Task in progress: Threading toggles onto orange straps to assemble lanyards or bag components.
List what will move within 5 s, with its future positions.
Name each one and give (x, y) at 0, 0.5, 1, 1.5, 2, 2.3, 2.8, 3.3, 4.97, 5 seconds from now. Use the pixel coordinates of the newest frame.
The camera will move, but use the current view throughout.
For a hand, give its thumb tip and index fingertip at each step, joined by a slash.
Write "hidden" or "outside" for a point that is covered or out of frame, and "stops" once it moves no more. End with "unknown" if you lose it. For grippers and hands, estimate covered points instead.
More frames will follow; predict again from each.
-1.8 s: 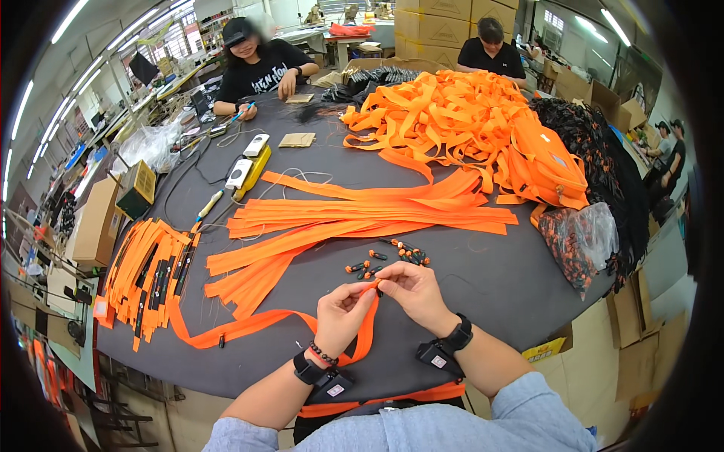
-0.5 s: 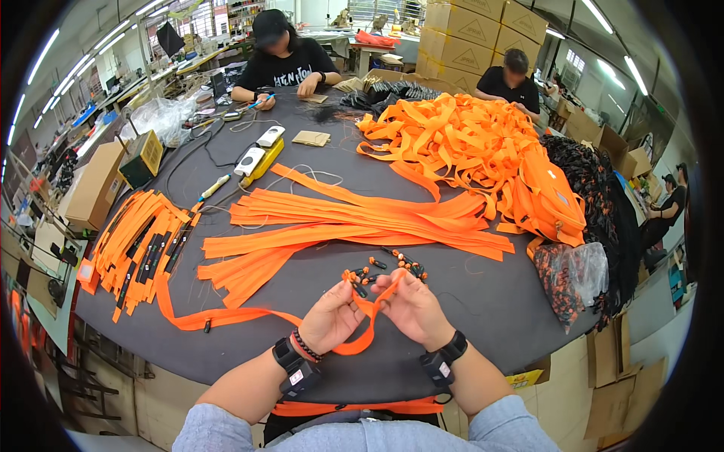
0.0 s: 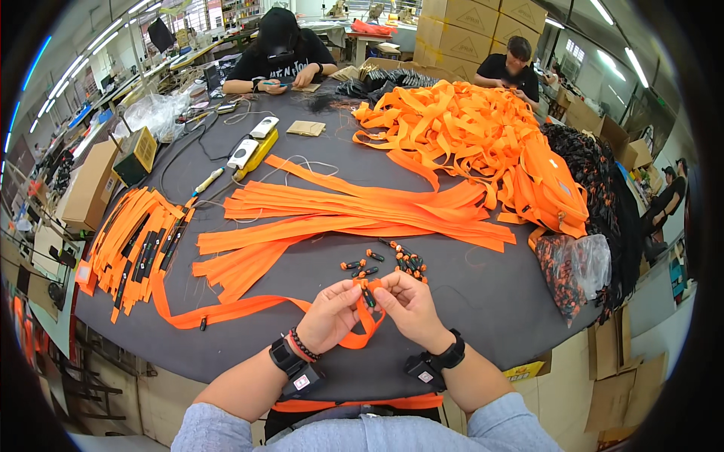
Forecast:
orange zipper tape: (247, 305) (246, 305) (245, 305) (245, 304) (244, 305) (244, 304) (245, 304) (255, 303) (356, 316) (353, 315)
black and orange zipper slider: (368, 295) (369, 298) (369, 295) (368, 295) (370, 298) (370, 298) (373, 305) (372, 308) (384, 314) (388, 309)
left hand: (354, 288)/(369, 285) (357, 290)/(368, 287) (361, 290)/(369, 285) (359, 291)/(368, 283) (362, 293)/(369, 285) (362, 293)/(369, 285) (365, 297)/(372, 296) (361, 297)/(369, 294) (375, 323)/(365, 318) (369, 324)/(360, 318)
right hand: (378, 294)/(375, 292) (376, 295)/(377, 293) (377, 291)/(372, 274) (376, 292)/(369, 275) (378, 294)/(371, 280) (378, 294)/(371, 278) (379, 297)/(372, 289) (378, 298)/(374, 284) (496, 238)/(491, 234) (500, 238)/(494, 234)

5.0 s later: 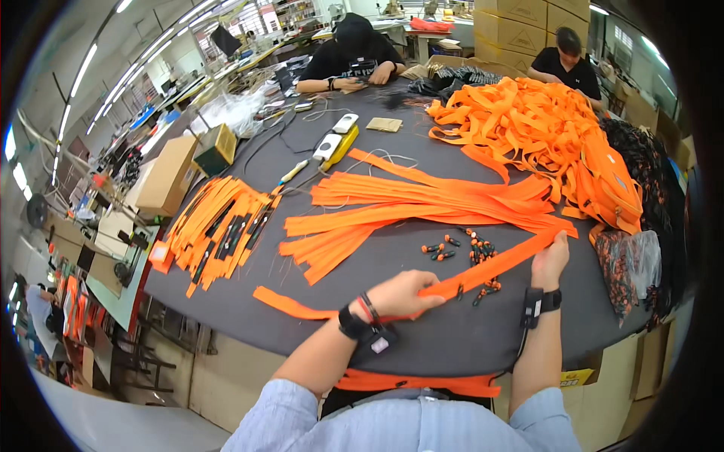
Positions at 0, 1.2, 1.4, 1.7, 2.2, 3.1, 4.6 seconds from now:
orange zipper tape: (428, 297) (451, 209) (507, 211) (507, 211) (507, 211) hidden hidden
orange zipper tape: (432, 181) (432, 181) (432, 181) (432, 181) (475, 196) hidden (590, 338)
left hand: (443, 301)/(435, 298) (416, 217)/(418, 210) (434, 187)/(436, 182) (451, 184)/(449, 180) (451, 199)/(442, 191) (385, 240)/(382, 236) unknown
right hand: (562, 230)/(557, 225) (520, 222)/(516, 222) (512, 226)/(511, 228) (504, 228)/(501, 229) (493, 225)/(490, 227) (519, 211)/(515, 213) (506, 231)/(499, 239)

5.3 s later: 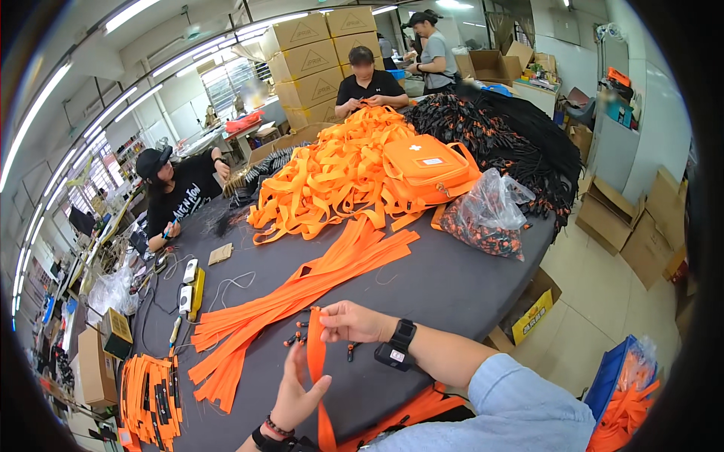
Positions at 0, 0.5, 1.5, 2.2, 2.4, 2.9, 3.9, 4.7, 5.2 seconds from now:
orange zipper tape: (324, 418) (260, 398) (256, 409) (256, 410) (253, 412) (244, 438) (335, 425) (323, 425) (325, 417)
black and orange zipper slider: hidden hidden hidden hidden hidden hidden (347, 314) (329, 358) (321, 353)
left hand: (327, 376)/(309, 350) (240, 451)/(246, 445) (316, 359)/(318, 358) (319, 358)/(323, 359) (317, 356)/(323, 359) (301, 353)/(310, 358) (314, 408)/(331, 409) (314, 353)/(316, 348) (316, 359)/(315, 352)
right hand: (325, 315)/(322, 324) (328, 297)/(330, 306) (322, 364)/(326, 361) (324, 365)/(327, 360) (323, 365)/(326, 361) (322, 376)/(322, 373) (349, 326)/(358, 315) (331, 353)/(327, 351) (323, 351)/(319, 345)

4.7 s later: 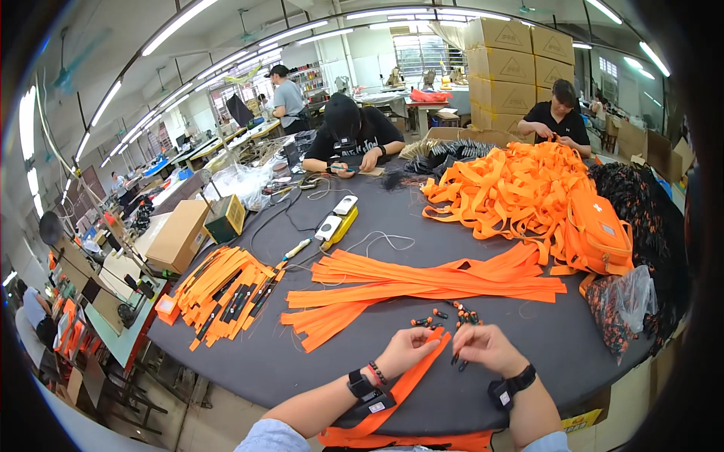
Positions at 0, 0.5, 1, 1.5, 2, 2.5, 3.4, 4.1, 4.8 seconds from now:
orange zipper tape: (382, 409) (398, 398) (399, 399) (400, 398) (400, 397) (403, 400) (418, 408) (416, 408) (406, 410)
black and orange zipper slider: (456, 357) (446, 348) (444, 348) (443, 349) (439, 352) (431, 344) (436, 352) stops
left hand: (436, 344)/(439, 340) (435, 350)/(437, 344) (436, 353)/(440, 344) (435, 353)/(439, 345) (432, 350)/(437, 347) (421, 338)/(429, 337) (427, 347)/(436, 343) stops
right hand: (461, 354)/(459, 350) (450, 348)/(448, 340) (449, 349)/(449, 338) (448, 352)/(446, 342) (446, 350)/(448, 337) (456, 336)/(449, 334) (445, 352)/(446, 351) (445, 352)/(446, 350) (445, 350)/(441, 335)

